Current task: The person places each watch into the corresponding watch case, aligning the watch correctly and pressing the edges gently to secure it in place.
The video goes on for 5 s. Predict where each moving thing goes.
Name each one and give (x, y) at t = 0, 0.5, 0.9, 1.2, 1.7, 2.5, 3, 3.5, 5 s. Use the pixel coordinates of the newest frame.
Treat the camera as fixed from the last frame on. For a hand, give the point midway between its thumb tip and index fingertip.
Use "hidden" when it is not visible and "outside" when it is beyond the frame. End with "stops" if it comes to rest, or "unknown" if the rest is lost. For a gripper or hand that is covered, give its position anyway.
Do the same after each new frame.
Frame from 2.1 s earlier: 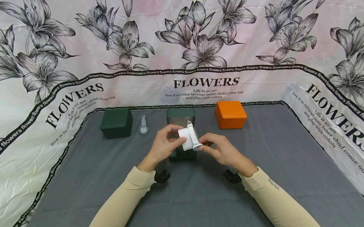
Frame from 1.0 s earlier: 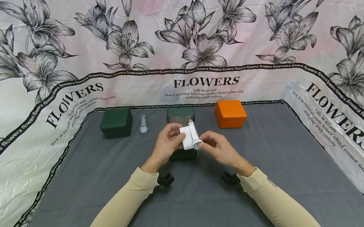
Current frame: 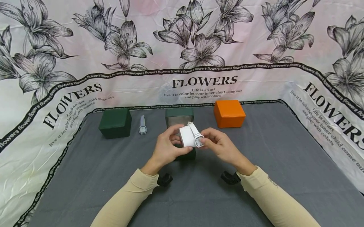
white watch on a white cushion: (191, 136) (190, 136) (192, 135) (192, 133) (194, 136) (195, 142) (195, 142) (195, 142) (196, 147)
left hand: (191, 136) (190, 137) (191, 135) (191, 134) (192, 135) (192, 141) (193, 143) (195, 142) (196, 146)
right hand: (203, 138) (202, 139) (202, 138) (202, 138) (204, 136) (205, 142) (205, 143) (205, 142) (200, 147)

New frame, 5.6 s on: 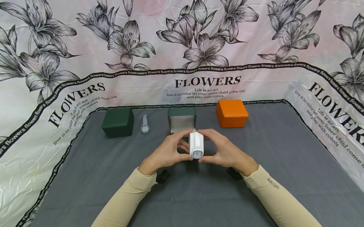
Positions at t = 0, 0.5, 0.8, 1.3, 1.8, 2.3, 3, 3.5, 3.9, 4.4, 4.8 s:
white watch on a white cushion: (197, 145) (194, 144) (189, 142) (185, 142) (184, 143) (184, 143) stops
left hand: (196, 144) (194, 142) (189, 141) (185, 142) (184, 143) (185, 144) (184, 143) (183, 143) (183, 143) (183, 143) (179, 141)
right hand: (201, 146) (201, 144) (195, 142) (191, 142) (189, 142) (189, 143) (190, 143) (189, 143) (190, 143) (190, 143) (194, 140)

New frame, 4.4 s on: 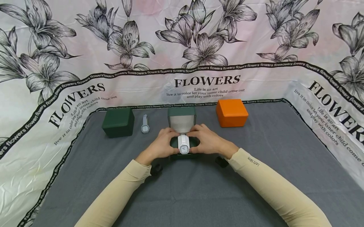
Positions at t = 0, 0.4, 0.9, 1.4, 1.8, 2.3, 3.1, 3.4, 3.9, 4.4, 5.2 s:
left hand: (183, 142) (180, 141) (176, 150) (175, 151) (176, 150) stops
right hand: (190, 142) (194, 139) (198, 119) (195, 110) (194, 111) (194, 115) (194, 120) (193, 118) (192, 119) (194, 129) (196, 140)

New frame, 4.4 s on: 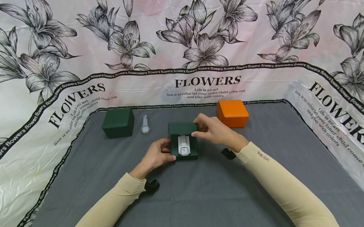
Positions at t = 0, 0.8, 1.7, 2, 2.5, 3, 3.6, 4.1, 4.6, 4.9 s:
dark green watch box: (183, 141) (184, 141) (183, 142) (183, 142) (185, 141) (185, 139) (186, 139) (192, 131) (194, 121) (194, 117)
left hand: (177, 148) (178, 149) (178, 150) (178, 149) (178, 147) (179, 146) (179, 145) (186, 135) (187, 125) (187, 121)
right hand: (196, 130) (198, 141) (196, 148) (197, 148) (198, 147) (198, 140) (199, 143) (206, 132) (206, 122) (205, 117)

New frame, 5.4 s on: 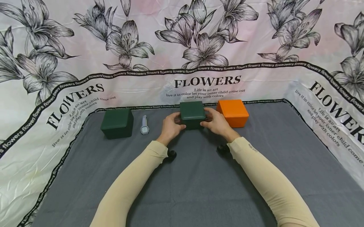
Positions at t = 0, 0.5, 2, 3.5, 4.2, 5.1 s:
left hand: (187, 119) (187, 119) (162, 129) (122, 124) (106, 124) (106, 126)
right hand: (204, 115) (205, 115) (184, 126) (139, 126) (128, 125) (128, 125)

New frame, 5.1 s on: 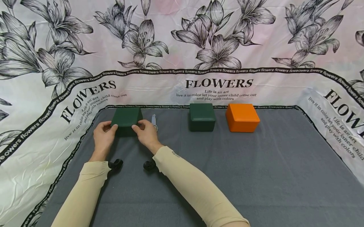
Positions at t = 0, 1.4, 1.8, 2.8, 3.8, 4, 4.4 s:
dark green watch box: (126, 122) (130, 138) (136, 139) (158, 143) (186, 142) (191, 143) (199, 143)
left hand: (117, 123) (120, 140) (127, 142) (149, 146) (178, 146) (182, 146) (190, 147)
right hand: (139, 123) (143, 137) (150, 139) (173, 142) (200, 142) (205, 142) (213, 143)

